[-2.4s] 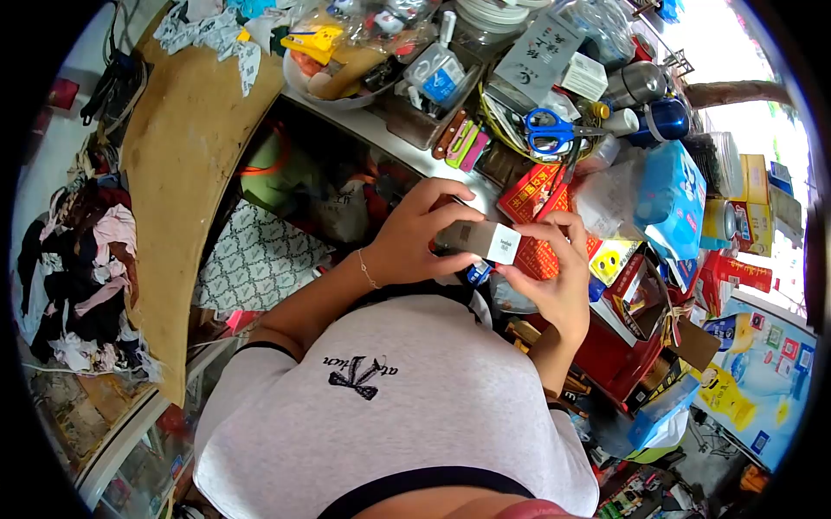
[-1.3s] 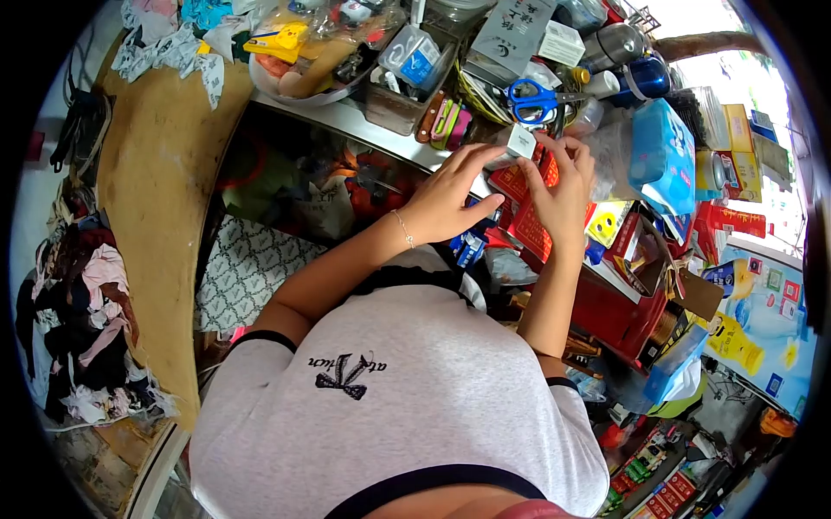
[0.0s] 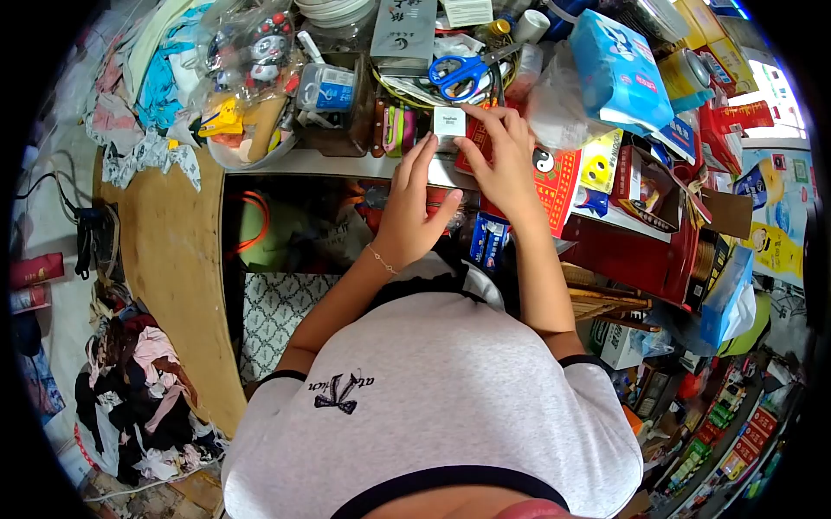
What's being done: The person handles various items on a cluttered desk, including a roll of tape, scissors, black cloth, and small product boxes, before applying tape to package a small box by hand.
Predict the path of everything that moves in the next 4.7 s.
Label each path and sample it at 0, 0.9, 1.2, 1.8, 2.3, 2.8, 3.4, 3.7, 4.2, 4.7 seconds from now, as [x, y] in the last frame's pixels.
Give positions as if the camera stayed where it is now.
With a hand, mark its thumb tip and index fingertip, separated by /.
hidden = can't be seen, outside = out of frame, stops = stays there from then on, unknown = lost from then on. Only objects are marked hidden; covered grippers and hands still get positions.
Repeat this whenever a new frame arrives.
clear plastic box with blue label and brass items: [523, 71] [523, 71] [523, 71] [526, 63] [528, 56] [515, 65] [494, 205] [479, 198] [439, 202] [443, 158]
left hand: [457, 193]/[436, 136] [433, 217]/[426, 213] [444, 211]/[435, 209] [420, 203]/[418, 193] [417, 199]/[416, 190] [402, 173]/[403, 140] [449, 209]/[465, 146] [445, 228]/[440, 156] [415, 241]/[395, 164] [366, 222]/[327, 144]
right hand: [461, 139]/[468, 104] [478, 205]/[491, 209] [549, 131]/[562, 126] [534, 83]/[534, 44] [555, 64]/[547, 23] [561, 115]/[569, 59] [541, 174]/[518, 254] [539, 164]/[536, 232] [482, 234]/[482, 157] [477, 190]/[489, 120]

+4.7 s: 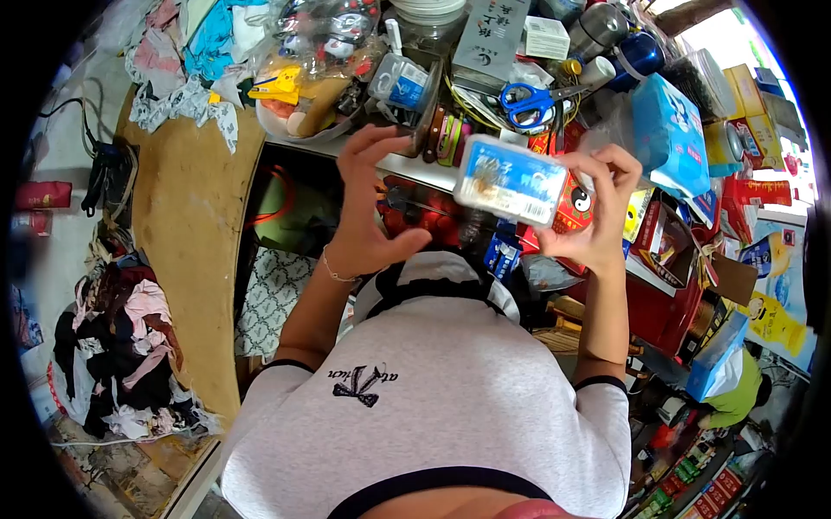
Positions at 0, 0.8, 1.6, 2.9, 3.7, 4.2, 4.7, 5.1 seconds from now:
clear plastic box with blue label and brass items: [510, 182] [496, 119] [421, 94] [541, 144] [566, 190] stops
left hand: [429, 227]/[406, 140] [378, 108]/[383, 75] [358, 80]/[387, 66] [365, 127]/[370, 91] [506, 234]/[525, 203] [476, 199]/[495, 181] [456, 202]/[468, 181] [464, 192]/[481, 167]
right hand: [534, 219]/[562, 159] [506, 162]/[547, 112] [463, 112]/[451, 49] [556, 184]/[592, 133] [563, 220]/[599, 205] [557, 148]/[550, 133] [525, 128]/[516, 120] [543, 117]/[528, 105]

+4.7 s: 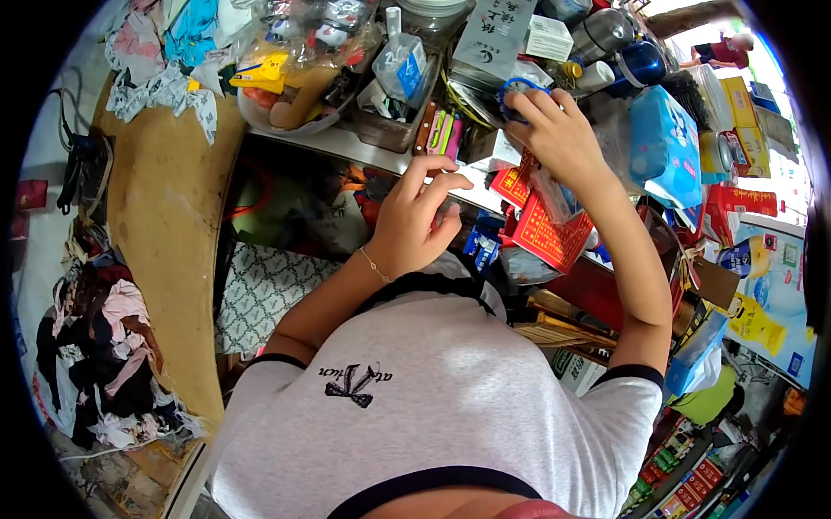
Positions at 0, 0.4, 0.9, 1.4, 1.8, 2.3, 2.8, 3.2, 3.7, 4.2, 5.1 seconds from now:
clear plastic box with blue label and brass items: [556, 195] [556, 195] [556, 195] [556, 195] [556, 195] [556, 195] [561, 185] [557, 188] [554, 186] [542, 180] [565, 186]
slim white and pink tube: hidden [535, 115] [466, 86] [392, 100] [396, 101] [405, 110] hidden hidden hidden hidden hidden
blue-handled scissors: [525, 96] [534, 94] [539, 108] stops
left hand: [450, 204]/[465, 183] [459, 195]/[479, 170] [442, 198]/[457, 171] [416, 192]/[428, 165] [388, 163]/[388, 124] [401, 170]/[403, 132] [423, 110]/[426, 91] [399, 105]/[391, 91] [374, 89]/[365, 74] [375, 88]/[368, 72] [543, 45]/[564, 12]
right hand: [523, 130]/[514, 120] [543, 121]/[530, 108] [507, 99]/[506, 72] [408, 101]/[402, 78] [416, 104]/[408, 85] [425, 141]/[420, 101] [557, 175]/[578, 161] [549, 180]/[569, 166] [550, 185]/[570, 171] [533, 177]/[555, 158] [561, 204]/[574, 219]

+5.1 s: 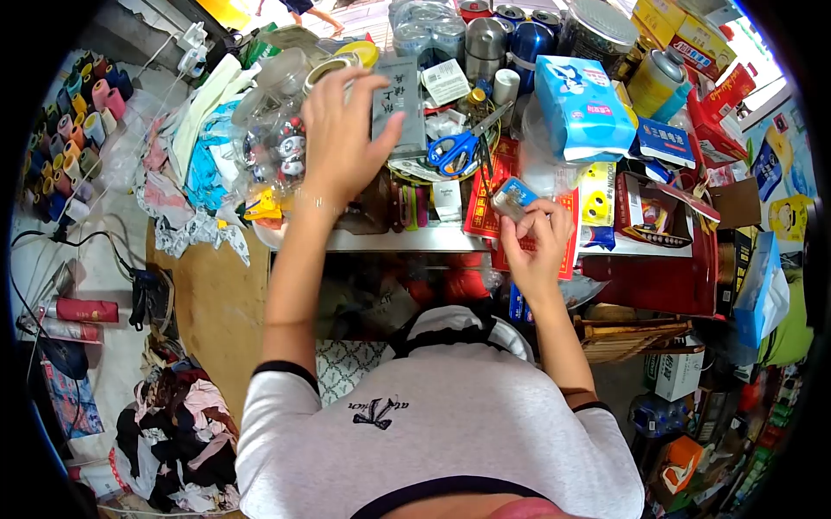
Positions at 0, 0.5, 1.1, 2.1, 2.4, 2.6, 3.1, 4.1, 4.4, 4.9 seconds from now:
clear plastic box with blue label and brass items: [515, 200] [519, 204] [510, 202] [543, 207] stops
blue-handled scissors: [460, 148] [463, 150] [462, 153] [459, 121] [457, 131] [462, 130] [469, 127] [469, 124] [469, 119] hidden
left hand: [396, 109]/[387, 77] [444, 159]/[463, 137] [442, 162]/[467, 147] [433, 136]/[439, 124] [433, 141]/[444, 128] [437, 150]/[443, 142] [444, 163]/[448, 169] [452, 160]/[441, 152] [459, 174]/[448, 147] [459, 163]/[456, 140]
right hand: [504, 218]/[520, 225] [522, 229]/[534, 218] [508, 208]/[513, 199] [464, 185]/[463, 162] [467, 178]/[468, 155] [467, 177]/[471, 154] [468, 176]/[475, 156] [472, 176]/[478, 158] [470, 176]/[472, 155] [468, 169]/[465, 150]

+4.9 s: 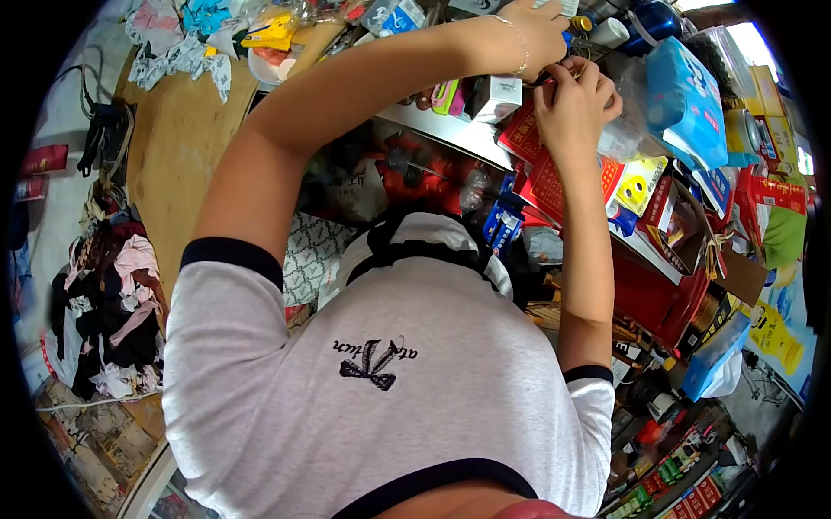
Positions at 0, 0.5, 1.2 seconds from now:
left hand: [531, 72]/[539, 49] [538, 73]/[541, 45] [550, 58]/[556, 43]

